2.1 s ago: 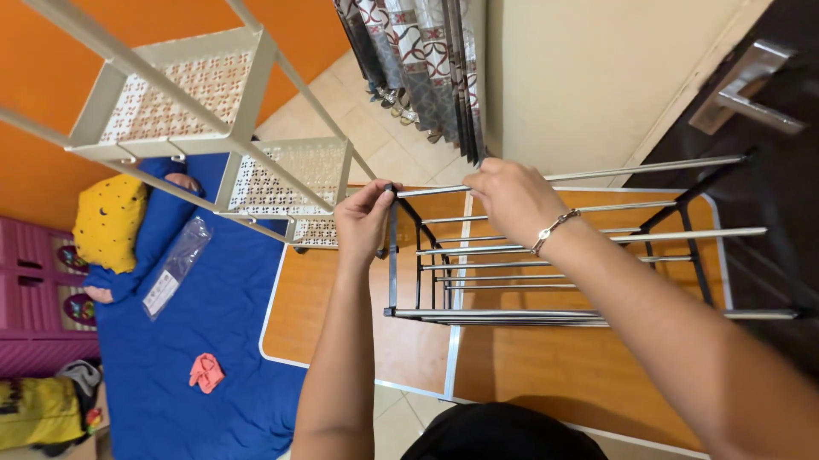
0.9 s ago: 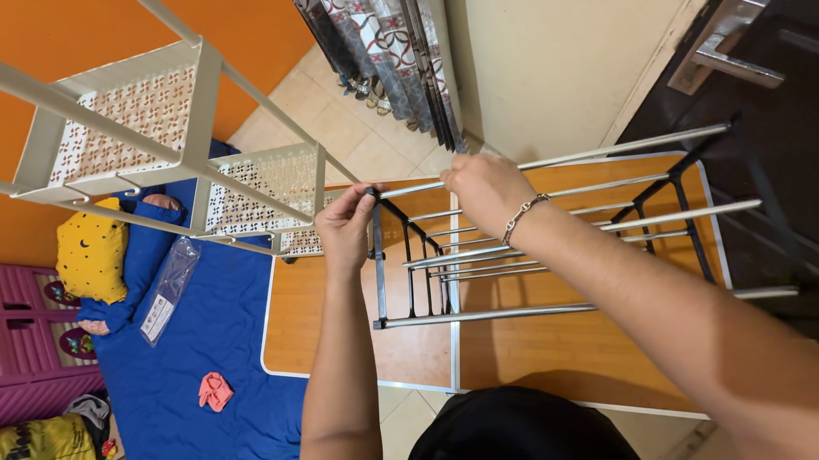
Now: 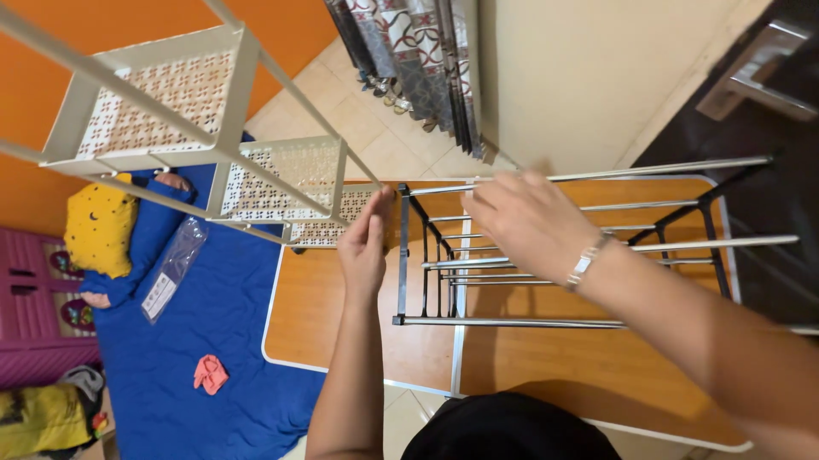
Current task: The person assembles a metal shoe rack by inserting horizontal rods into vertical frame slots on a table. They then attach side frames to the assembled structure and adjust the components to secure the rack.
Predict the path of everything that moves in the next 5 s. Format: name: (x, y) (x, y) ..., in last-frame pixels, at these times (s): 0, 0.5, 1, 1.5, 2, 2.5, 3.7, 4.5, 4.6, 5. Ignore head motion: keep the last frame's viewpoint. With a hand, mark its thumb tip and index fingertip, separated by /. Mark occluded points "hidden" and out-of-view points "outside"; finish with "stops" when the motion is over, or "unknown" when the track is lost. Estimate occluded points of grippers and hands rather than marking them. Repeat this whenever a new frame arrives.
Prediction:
metal shoe rack with black side frames: (569, 256) (568, 250) (570, 253) (571, 254) (570, 253) (565, 251) (562, 268) (579, 283) stops
left hand: (378, 215)/(381, 191) (397, 255)/(398, 238) (399, 255)/(397, 241) (397, 256)/(396, 243) (398, 255)/(397, 242) (395, 255)/(397, 249) (405, 330)/(399, 313) (402, 322)/(400, 314) stops
right hand: (489, 235)/(471, 202) (525, 256)/(512, 244) (534, 254)/(516, 248) (540, 252)/(516, 245) (538, 251)/(517, 246) (535, 251)/(519, 249) (513, 338)/(498, 322) (520, 333)/(502, 324) stops

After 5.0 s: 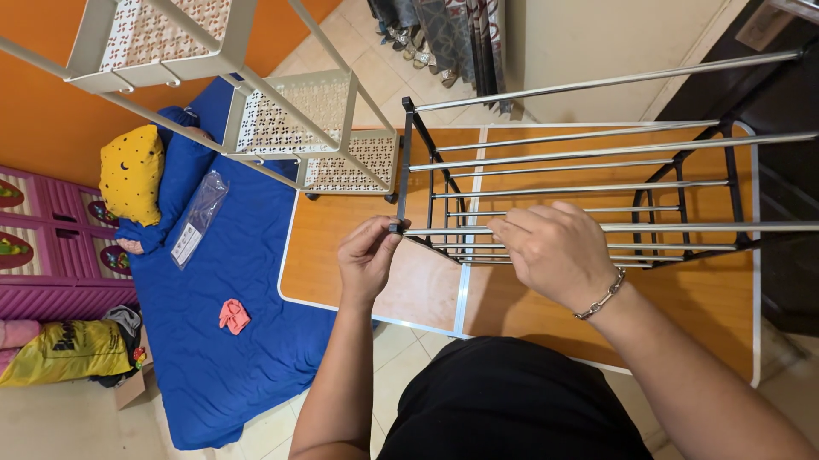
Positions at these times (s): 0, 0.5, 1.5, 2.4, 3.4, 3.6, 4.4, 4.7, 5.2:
metal shoe rack with black side frames: (573, 189) (572, 186) (576, 186) (561, 171) (569, 142) (554, 109) (551, 152) (549, 78) (539, 97)
left hand: (399, 233)/(397, 223) (398, 233)/(397, 225) (402, 232)/(401, 224) (421, 228)/(419, 215) (424, 215)/(421, 194) (392, 174)/(393, 152) (377, 109)/(387, 100) (371, 59)/(371, 39) (408, 91)/(406, 67)
right hand: (509, 235)/(492, 229) (509, 235)/(492, 229) (508, 237)/(496, 231) (662, 277)/(674, 274) (741, 231)/(741, 206) (770, 174)/(756, 148) outside outside (718, 42)/(725, 11)

